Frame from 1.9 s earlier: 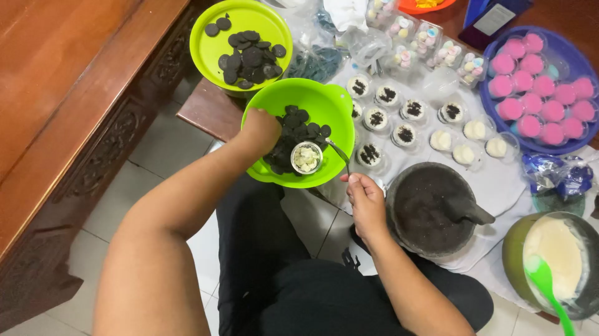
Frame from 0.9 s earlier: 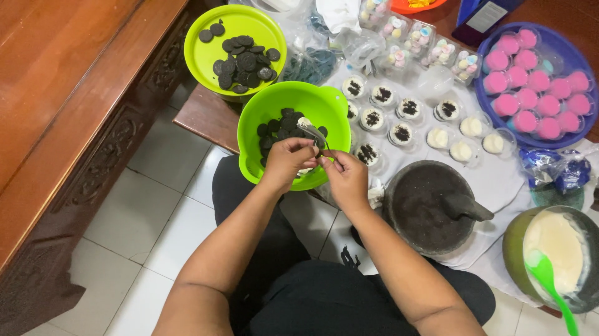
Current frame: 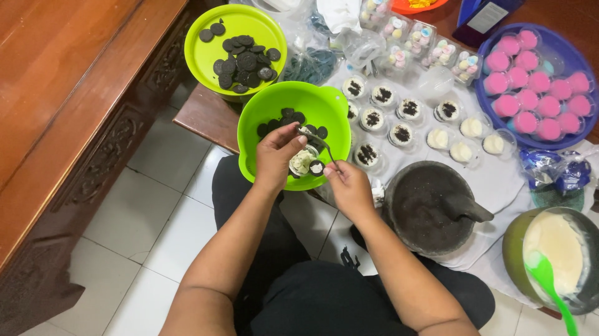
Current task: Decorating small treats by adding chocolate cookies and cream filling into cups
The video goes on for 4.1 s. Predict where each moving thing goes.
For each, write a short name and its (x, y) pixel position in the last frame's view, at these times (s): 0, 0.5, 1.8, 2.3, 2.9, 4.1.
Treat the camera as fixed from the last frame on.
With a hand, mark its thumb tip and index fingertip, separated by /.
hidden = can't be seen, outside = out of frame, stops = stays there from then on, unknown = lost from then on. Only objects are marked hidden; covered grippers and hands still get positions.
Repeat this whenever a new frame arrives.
metal spoon: (326, 147) (325, 147) (332, 147) (346, 132) (335, 131) (324, 152)
dark chocolate cookie half: (301, 132) (305, 132) (237, 54) hidden hidden hidden
dark chocolate cookie half: (316, 168) (312, 168) (318, 169) (326, 151) (318, 151) (304, 142)
left hand: (306, 140)/(296, 124) (304, 140)/(299, 126) (235, 52)/(231, 57) (312, 148)/(314, 126) (318, 160)/(314, 139) (313, 156)/(301, 136)
right hand: (326, 172)/(325, 170) (322, 173)/(322, 171) (330, 174)/(328, 175) (332, 156)/(334, 157) (328, 154)/(327, 157) (333, 175)/(324, 172)

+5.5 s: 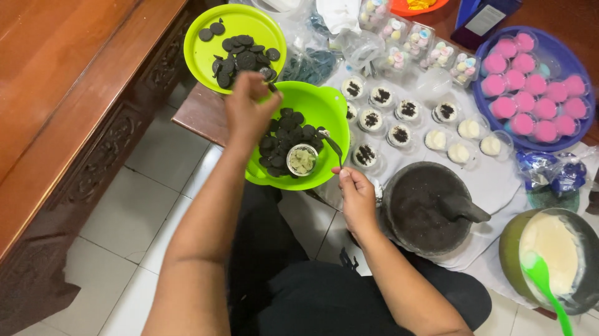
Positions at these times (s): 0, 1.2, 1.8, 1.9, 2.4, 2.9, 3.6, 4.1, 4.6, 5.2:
metal spoon: (336, 149) (319, 140) (348, 124) (349, 124) (329, 127) (329, 142) (327, 143) (341, 133) (315, 155) (316, 159)
dark chocolate cookie half: hidden (310, 149) (309, 147) (310, 147) (301, 137) (295, 135) (300, 140) (234, 57) hidden hidden
left hand: (278, 95)/(265, 78) (305, 150)/(305, 141) (306, 150)/(309, 137) (308, 153)/(310, 139) (303, 146)/(298, 130) (297, 144)/(293, 130) (302, 149)/(298, 135) (236, 63)/(229, 61) (299, 150)/(287, 130) (305, 158)/(297, 140)
right hand: (344, 172)/(334, 169) (314, 161)/(316, 152) (334, 145)/(333, 144) (333, 145)/(332, 144) (341, 147)/(334, 143) (342, 152)/(340, 148) (340, 152)/(337, 149) (352, 159)/(347, 151) (325, 178)/(322, 172) (324, 184)/(321, 178)

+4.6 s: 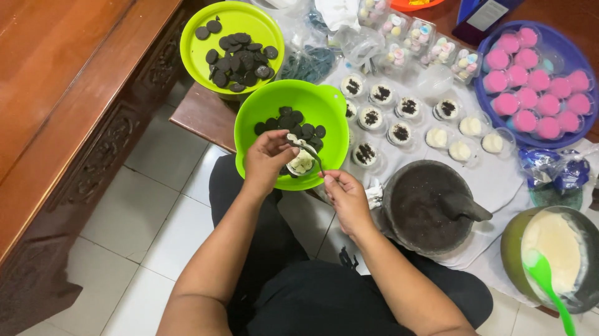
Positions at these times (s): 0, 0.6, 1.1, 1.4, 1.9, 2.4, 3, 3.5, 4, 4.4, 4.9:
metal spoon: (315, 156) (316, 160) (317, 155) (316, 162) (319, 172) (325, 161) (327, 162) (321, 163) (325, 162) (325, 161) (335, 152)
dark chocolate cookie half: (291, 142) (296, 149) (306, 155) (306, 157) (301, 157) (292, 159) (284, 143) (269, 109) hidden hidden hidden
left hand: (299, 152)/(287, 131) (305, 160)/(297, 141) (311, 166)/(305, 154) (310, 164)/(305, 154) (303, 161)/(299, 154) (301, 171)/(292, 159) (287, 148)/(282, 142) (274, 122)/(264, 105) (311, 153)/(301, 117) (286, 133)/(278, 114) (282, 139)/(277, 116)
right hand: (326, 180)/(322, 173) (325, 185)/(321, 179) (331, 168)/(326, 176) (332, 174)/(326, 181) (337, 182)/(333, 187) (341, 177)/(337, 172) (341, 174)/(339, 170) (338, 176)/(336, 173) (339, 174)/(339, 170) (339, 174)/(338, 170) (350, 171)/(345, 166)

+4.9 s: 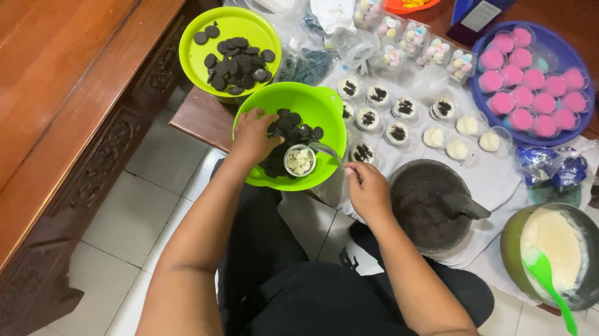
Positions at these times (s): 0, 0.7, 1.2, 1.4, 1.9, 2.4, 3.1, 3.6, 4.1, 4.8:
metal spoon: (333, 154) (340, 150) (332, 152) (332, 153) (344, 151) (338, 155) (321, 141) (352, 127) (353, 132) (319, 166)
dark chocolate cookie half: hidden hidden (303, 135) (304, 138) (233, 59) hidden hidden hidden hidden hidden
dark chocolate cookie half: hidden hidden hidden hidden hidden hidden (310, 154) (301, 147) (242, 71) hidden
cookie half with white cream: hidden hidden hidden hidden hidden hidden hidden (328, 143) (330, 151) (295, 153)
left hand: (280, 142)/(276, 119) (297, 125)/(292, 120) (300, 131)/(296, 133) (303, 132)/(300, 136) (230, 58)/(230, 67) (263, 136)/(266, 131) (308, 151)/(304, 146) (299, 147)/(301, 137) (255, 76)/(243, 58) (302, 162)/(291, 146)
right hand: (348, 173)/(344, 167) (353, 174)/(347, 165) (347, 166)/(344, 158) (344, 168)/(341, 161) (355, 174)/(349, 165) (348, 176)/(346, 166) (314, 165)/(318, 155) (336, 149)/(335, 147) (339, 159)/(338, 158) (330, 187)/(318, 187)

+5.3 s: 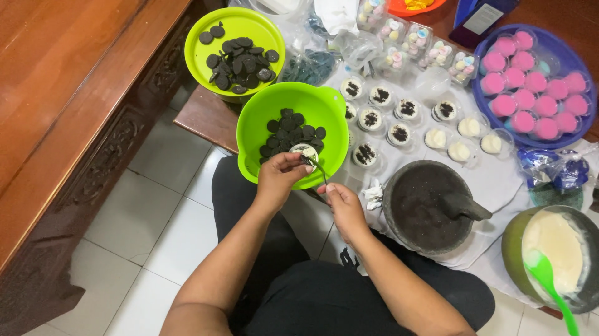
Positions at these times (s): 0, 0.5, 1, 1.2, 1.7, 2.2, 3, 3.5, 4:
metal spoon: (319, 168) (329, 161) (329, 159) (329, 160) (321, 136) (323, 133) (353, 126) (335, 133) (320, 164)
cookie half with white cream: (305, 161) (237, 74) hidden hidden hidden hidden hidden hidden hidden
dark chocolate cookie half: hidden hidden hidden hidden (311, 148) (314, 149) (245, 68) hidden hidden
cookie half with white cream: hidden hidden hidden hidden hidden hidden (328, 145) (318, 154) (298, 148)
left hand: (312, 171)/(302, 157) (245, 81)/(235, 65) (264, 141)/(262, 142) (270, 142)/(269, 143) (307, 143)/(308, 140) (311, 148)/(310, 146) (256, 76)/(244, 55) (321, 166)/(316, 141) (309, 160)/(296, 142)
right hand: (328, 188)/(317, 190) (341, 183)/(336, 182) (341, 178)/(334, 179) (341, 178)/(334, 178) (313, 160)/(316, 150) (320, 153)/(318, 150) (339, 150)/(338, 150) (325, 154)/(324, 158) (330, 184)/(319, 188)

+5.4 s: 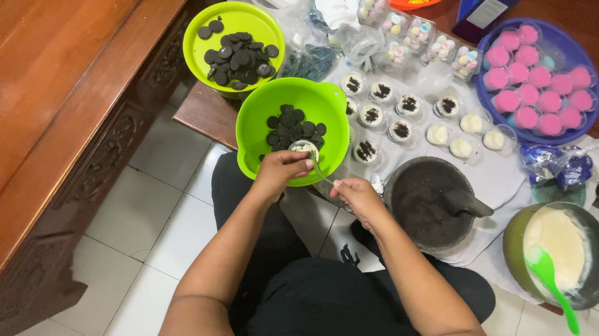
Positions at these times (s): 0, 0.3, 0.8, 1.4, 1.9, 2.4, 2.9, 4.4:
metal spoon: (320, 173) (334, 175) (341, 161) (336, 163) (340, 161) (328, 153) (340, 144) (346, 145)
cookie half with white cream: (308, 157) (297, 154) (248, 79) hidden hidden hidden hidden hidden
dark chocolate cookie half: hidden hidden hidden hidden (289, 136) (293, 136) (295, 94) hidden
left hand: (313, 164)/(306, 154) (304, 165)/(300, 148) (254, 92)/(246, 72) (263, 153)/(265, 150) (293, 145)/(287, 140) (291, 137)/(288, 126) (296, 107)/(292, 86) (274, 164)/(279, 155)
right hand: (335, 183)/(331, 194) (349, 183)/(345, 190) (357, 177)/(350, 181) (352, 178)/(345, 182) (353, 178)/(342, 179) (339, 177)/(330, 169) (348, 169)/(339, 157) (353, 169)/(344, 158)

